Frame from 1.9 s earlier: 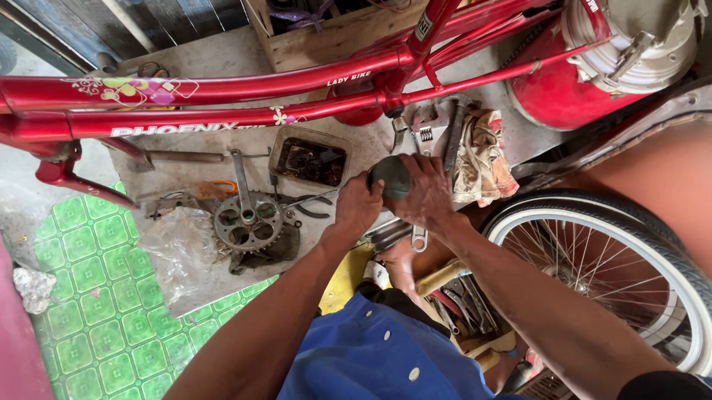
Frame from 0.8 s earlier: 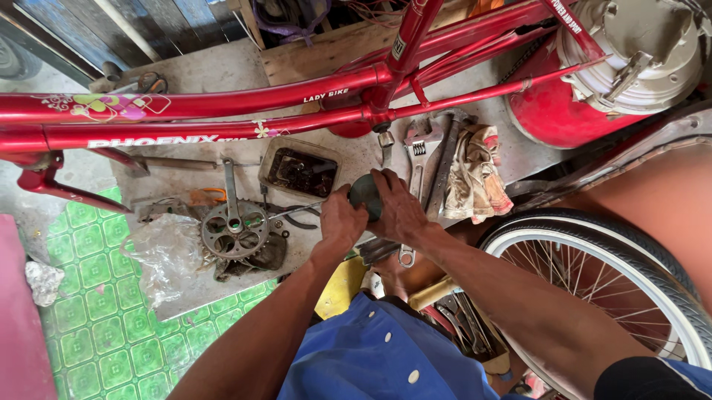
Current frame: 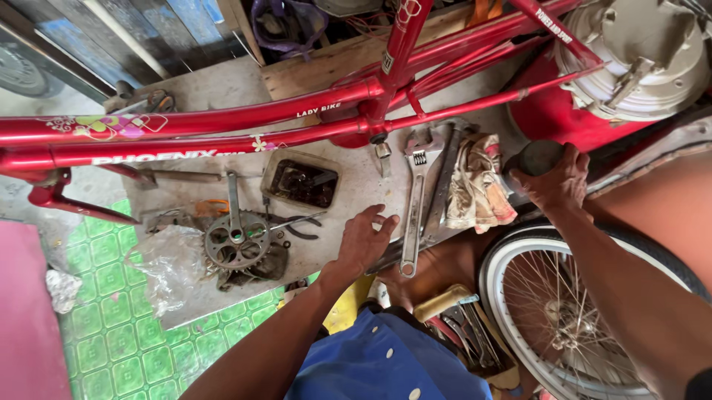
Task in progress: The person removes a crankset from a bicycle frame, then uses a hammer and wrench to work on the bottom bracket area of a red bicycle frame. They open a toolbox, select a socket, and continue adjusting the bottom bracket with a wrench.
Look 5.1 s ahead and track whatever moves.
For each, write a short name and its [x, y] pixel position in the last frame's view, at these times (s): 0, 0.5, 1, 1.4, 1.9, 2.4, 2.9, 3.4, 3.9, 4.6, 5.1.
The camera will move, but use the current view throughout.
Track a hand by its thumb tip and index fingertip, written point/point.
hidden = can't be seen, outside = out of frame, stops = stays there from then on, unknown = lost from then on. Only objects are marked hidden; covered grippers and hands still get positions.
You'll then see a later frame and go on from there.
claw hammer: [445, 178] [445, 178] [445, 178] [445, 178] [453, 172] [395, 210] [335, 227] [329, 225] [324, 213] [329, 221] [333, 206]
red bicycle frame: [311, 120] [311, 120] [311, 120] [311, 120] [311, 120] [291, 119] [301, 121] [300, 118] [298, 119] [303, 96] [304, 94]
left hand: [396, 218]/[381, 205] [387, 192]/[376, 182] [374, 175]/[364, 163] [369, 182]/[360, 165] [368, 145]/[370, 127] [368, 116]/[372, 77] [363, 111]/[374, 71] [362, 108]/[377, 72] [363, 106]/[376, 67] [363, 81]/[370, 65] [362, 80]/[372, 55]
right hand: [512, 176]/[563, 147] [500, 168]/[562, 138] [504, 150]/[533, 143] [408, 179]/[426, 172] [443, 172]/[466, 175] [405, 208]/[387, 216] [353, 228]/[330, 226] [354, 226]/[324, 216] [352, 221]/[322, 212] [350, 228]/[319, 219] [356, 211]/[324, 205]

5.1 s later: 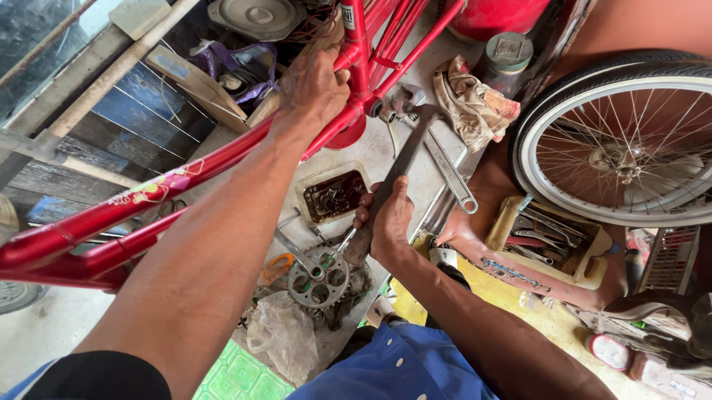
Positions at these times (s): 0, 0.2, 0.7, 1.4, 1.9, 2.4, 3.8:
claw hammer: [396, 178] [408, 182] [429, 182] [435, 181] [434, 180] [426, 175] [414, 130]
red bicycle frame: [300, 114] [296, 111] [286, 105] [270, 124] [261, 132] [250, 128] [263, 118]
left hand: [340, 71]/[334, 47] [339, 69]/[332, 43] [327, 75]/[326, 63] [310, 97]/[303, 78] [301, 106]/[297, 88] [291, 100]/[289, 85] [344, 154]/[344, 155]
right hand: [408, 177]/[376, 192] [418, 183]/[387, 197] [437, 186]/[407, 200] [444, 186]/[416, 202] [444, 182]/[418, 202] [433, 179]/[411, 201] [427, 138]/[424, 129]

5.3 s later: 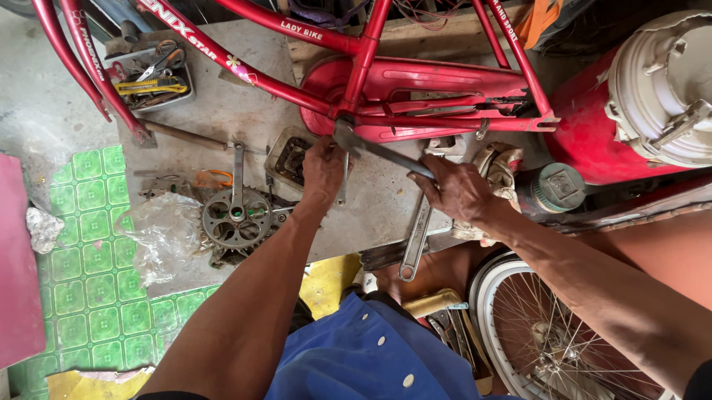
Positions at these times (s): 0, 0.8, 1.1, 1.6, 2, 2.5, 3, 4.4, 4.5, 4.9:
claw hammer: [412, 164] [445, 201] [440, 202] stops
thin metal socket wrench: [278, 209] [278, 209] [278, 209] [276, 215] [274, 221] [266, 220] [252, 215] [246, 207] [248, 208] [244, 203]
left hand: [344, 142]/[347, 139] [338, 162]/[324, 150] [327, 182]/[313, 170] [299, 201]/[286, 189] [278, 214]/[271, 204] [273, 215]/[266, 204] [259, 209]/[255, 197] [271, 208]/[269, 194] [270, 207]/[268, 193] [266, 202]/[264, 190]
right hand: [414, 179]/[426, 171] [442, 213]/[453, 197] [437, 215]/[444, 198] [435, 212]/[438, 197] [429, 213]/[434, 194] [353, 205]/[354, 198] [325, 205]/[329, 197] [295, 223]/[294, 211] [294, 226]/[292, 212] [286, 220]/[285, 211]

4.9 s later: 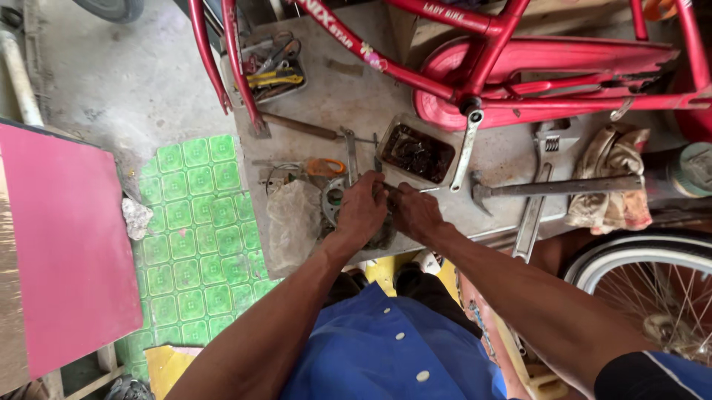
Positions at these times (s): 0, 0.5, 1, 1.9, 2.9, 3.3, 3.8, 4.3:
thin metal socket wrench: [388, 189] [438, 163] [474, 126] [474, 122] stops
left hand: [383, 189]/[380, 177] [429, 160]/[426, 148] [455, 138]/[455, 125] [460, 135]/[463, 126] [455, 141]/[460, 130] stops
right hand: [393, 207]/[390, 198] [442, 171]/[444, 165] [472, 125]/[482, 127] [472, 118]/[482, 126] [472, 116]/[481, 127] [472, 111]/[482, 134] [480, 111]/[481, 137] [474, 112]/[476, 137]

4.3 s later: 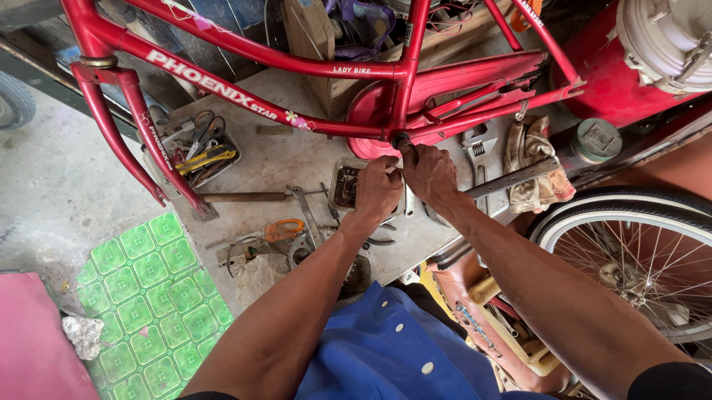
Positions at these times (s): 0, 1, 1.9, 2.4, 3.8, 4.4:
left hand: [395, 170]/[395, 159] [395, 167]/[396, 159] [393, 166]/[392, 159] [395, 166]/[393, 158] [398, 164]/[398, 155] [406, 144]/[417, 152]
right hand: [406, 144]/[413, 163] [404, 150]/[420, 162] [401, 143]/[419, 165] [413, 160]/[420, 152] [399, 152]/[419, 154] [430, 156]/[432, 162]

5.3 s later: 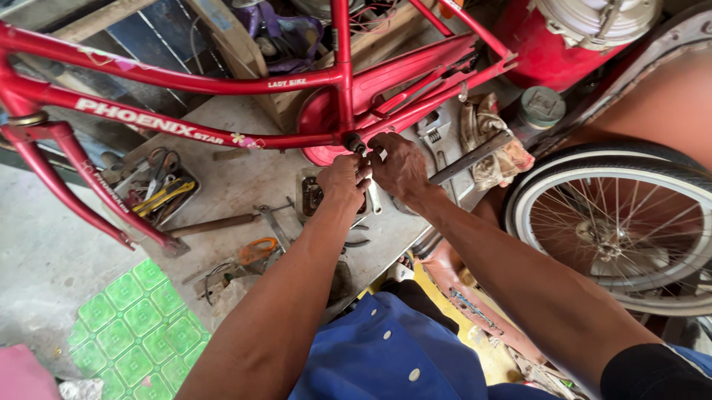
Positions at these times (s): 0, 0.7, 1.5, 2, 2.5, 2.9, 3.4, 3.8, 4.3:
right hand: [373, 153]/[371, 143] [363, 153]/[368, 149] [358, 148]/[370, 156] [358, 147]/[368, 152] [359, 149]/[370, 150] [358, 144]/[366, 156] [359, 149]/[368, 149] [355, 149]/[367, 153] [360, 146]/[364, 154]

